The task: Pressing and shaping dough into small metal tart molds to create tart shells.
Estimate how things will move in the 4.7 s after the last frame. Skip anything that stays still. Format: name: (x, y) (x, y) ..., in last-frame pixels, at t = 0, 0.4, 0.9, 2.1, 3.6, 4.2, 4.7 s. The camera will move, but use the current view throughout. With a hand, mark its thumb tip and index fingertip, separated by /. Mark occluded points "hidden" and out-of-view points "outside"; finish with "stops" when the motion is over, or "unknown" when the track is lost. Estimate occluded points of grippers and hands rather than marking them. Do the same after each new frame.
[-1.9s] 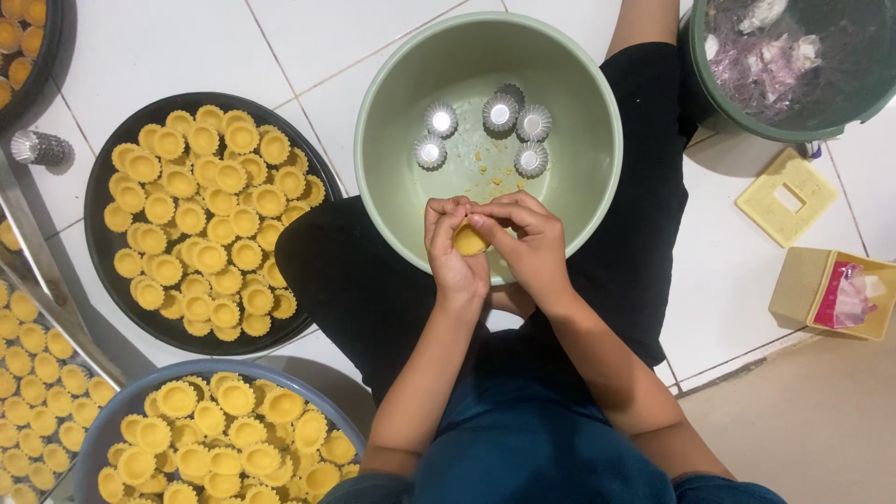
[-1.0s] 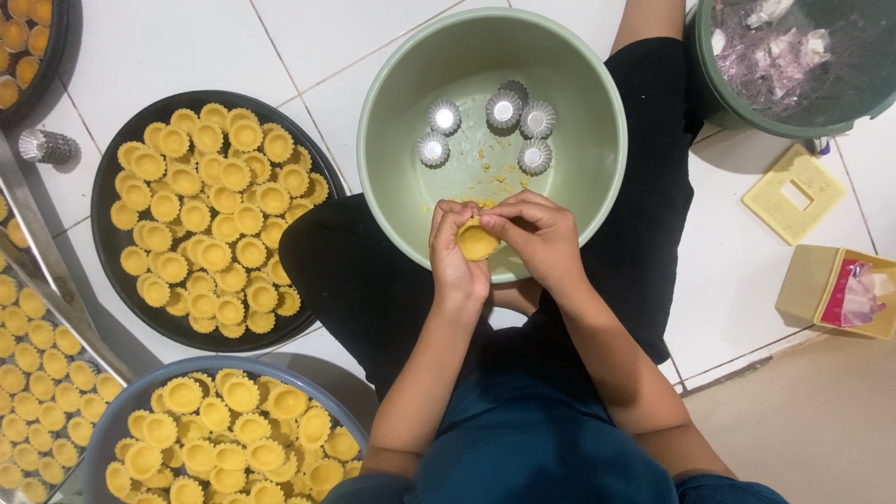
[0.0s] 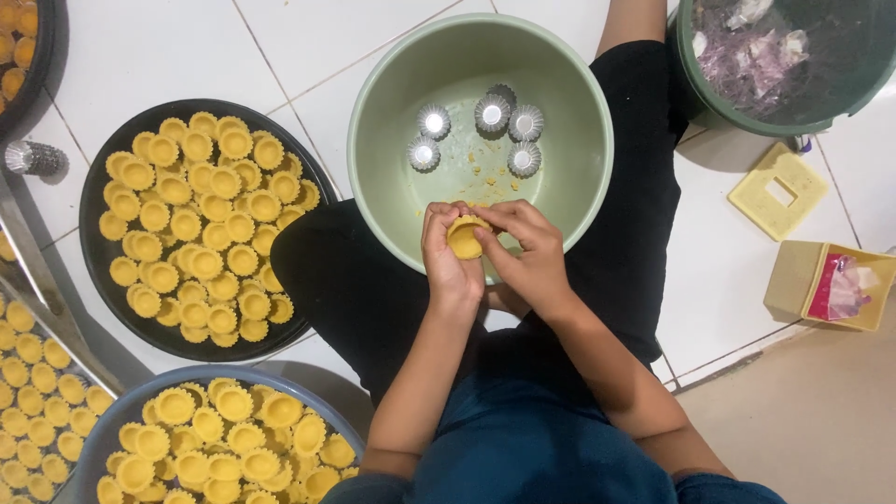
dough-lined fluted tart mold: (468, 237) (487, 234) (213, 190) hidden hidden hidden hidden
small fluted metal tart mold: (424, 154) (424, 154) (424, 154) (421, 144) (403, 135) (398, 157) (397, 157)
small fluted metal tart mold: hidden hidden hidden hidden (404, 129) (400, 147) (401, 148)
lump of yellow dough: hidden hidden hidden (486, 246) (496, 205) stops
left hand: (454, 210)/(450, 219) (478, 203)/(502, 202) (205, 177)/(196, 169) (418, 137)/(414, 123) (397, 127)/(394, 124) (389, 149)/(391, 147) (386, 148)/(386, 149)
right hand: (474, 229)/(480, 206) (483, 244)/(464, 201) (452, 253)/(452, 213) (486, 254)/(482, 247) (493, 176)/(505, 207) (476, 221)/(483, 204) (484, 210)/(487, 207)

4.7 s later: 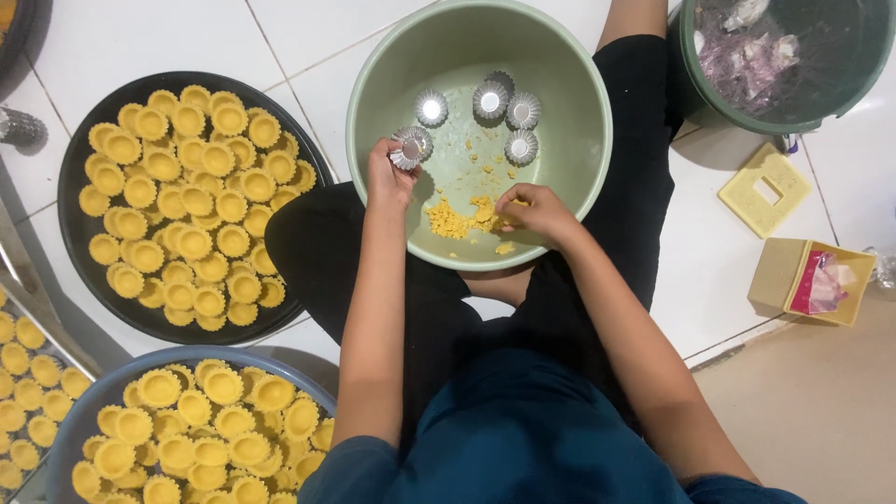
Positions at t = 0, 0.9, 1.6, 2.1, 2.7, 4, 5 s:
small fluted metal tart mold: (407, 150) (460, 176) (459, 178) (480, 181) (474, 181) (478, 191) (471, 193)
lump of yellow dough: (510, 210) hidden (459, 175) (480, 178) (473, 180) (477, 188) (470, 191)
left hand: (397, 141)/(397, 141) (435, 154)/(458, 154) (410, 151)/(460, 162) (482, 181)/(464, 167) (479, 176)/(466, 170) (476, 182)/(464, 184) (473, 188)/(458, 182)
right hand: (498, 210)/(500, 207) (493, 145)/(499, 181) (461, 193)/(468, 176) (485, 185)/(485, 170) (482, 186)/(480, 171) (479, 191)/(477, 178) (480, 191)/(476, 158)

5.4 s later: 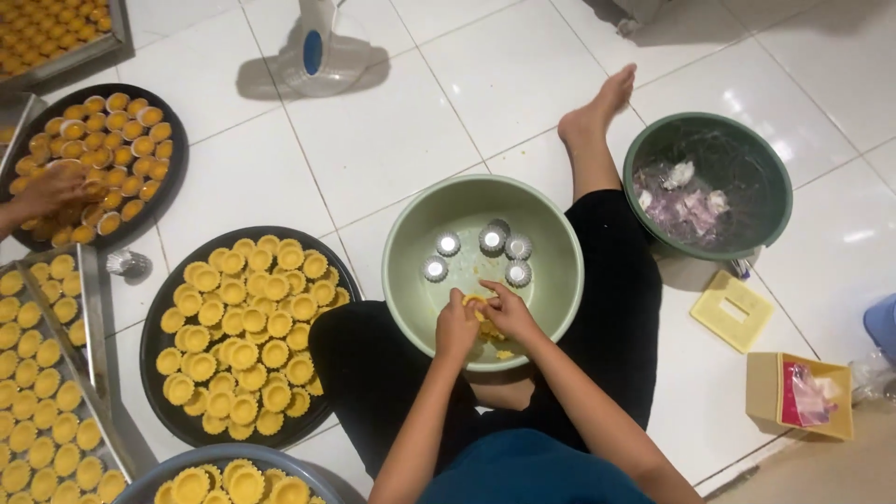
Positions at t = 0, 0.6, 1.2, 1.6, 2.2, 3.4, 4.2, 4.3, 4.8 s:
small fluted metal tart mold: (476, 307) (481, 318) (487, 316) (488, 310) stops
lump of yellow dough: (476, 305) (481, 317) (486, 314) (488, 309) stops
left hand: (473, 303)/(465, 306) (483, 315)/(472, 312) (483, 308)/(474, 309) (486, 305)/(477, 308) stops
right hand: (483, 308)/(480, 283) (493, 317)/(488, 295) (494, 318)/(493, 292) (494, 310)/(498, 288) (502, 311)/(503, 289) (499, 314)/(504, 285) (499, 315)/(500, 288) stops

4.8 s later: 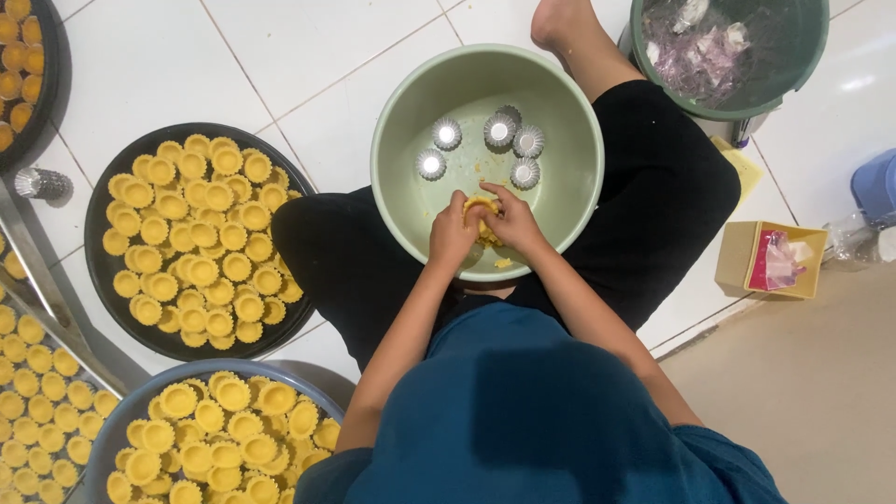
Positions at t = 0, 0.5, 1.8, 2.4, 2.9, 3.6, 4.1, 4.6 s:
small fluted metal tart mold: (480, 210) (481, 211) (467, 211) (461, 204) (466, 209) stops
lump of yellow dough: (480, 209) (481, 210) (467, 211) (461, 204) (466, 209) stops
left hand: (475, 207)/(466, 210) (478, 206)/(469, 208) (475, 204)/(470, 197) (465, 206)/(459, 188) (470, 208)/(467, 196) stops
right hand: (484, 214)/(481, 187) (482, 213)/(484, 183) (479, 208)/(468, 187) (467, 216)/(460, 198) (466, 206)/(463, 181) (487, 184)/(477, 169) (487, 194)/(484, 169) (508, 188)/(501, 168)

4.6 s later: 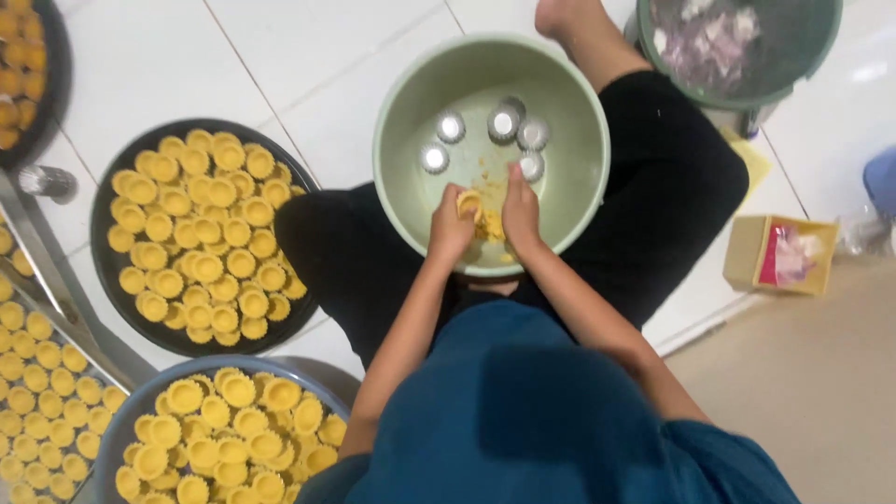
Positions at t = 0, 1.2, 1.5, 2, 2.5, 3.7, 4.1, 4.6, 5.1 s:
left hand: (474, 203)/(470, 194) (460, 180)/(475, 180) (417, 168)/(473, 181) (474, 196)/(476, 178) (475, 195)/(476, 178) (478, 199)/(481, 186) (472, 197)/(473, 184) (475, 198)/(471, 181) (483, 203)/(479, 188)
right hand: (508, 182)/(501, 162) (458, 188)/(455, 152) (490, 186)/(484, 165) (490, 195)/(493, 184) (485, 194)/(487, 188) (479, 187)/(478, 185) (480, 187)/(475, 183) (498, 177)/(492, 169) (493, 179)/(488, 176)

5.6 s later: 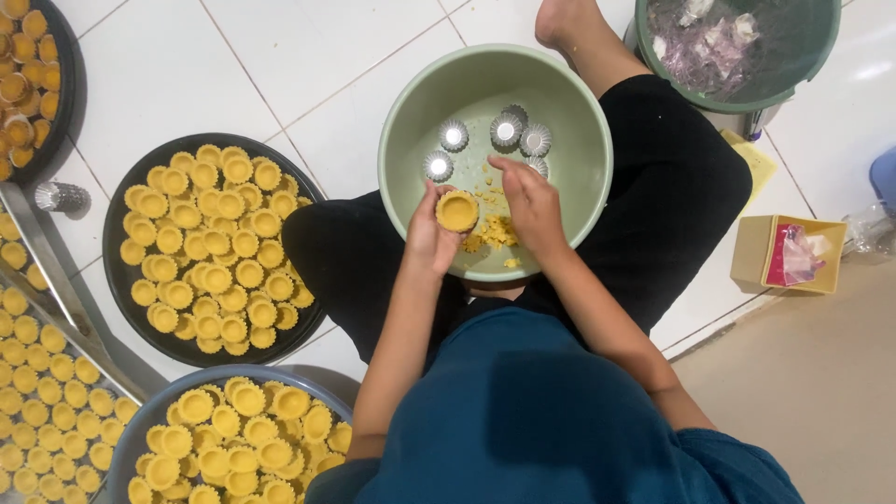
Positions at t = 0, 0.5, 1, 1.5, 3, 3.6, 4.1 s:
small fluted metal tart mold: (456, 211) (460, 219) (462, 225) (164, 290) hidden hidden hidden
lump of yellow dough: (456, 211) (460, 219) (462, 225) (164, 290) hidden hidden hidden
left hand: (435, 188)/(455, 193) (465, 189)/(485, 187) (432, 198)/(447, 197) (179, 269)/(154, 289) (425, 161)/(417, 153) (420, 162)/(416, 148) (424, 184)/(423, 182)
right hand: (494, 180)/(481, 171) (477, 186)/(468, 163) (470, 183)/(442, 186) (450, 253)/(456, 236) (466, 263)/(470, 260) (491, 262)/(487, 258) (485, 261)/(489, 259)

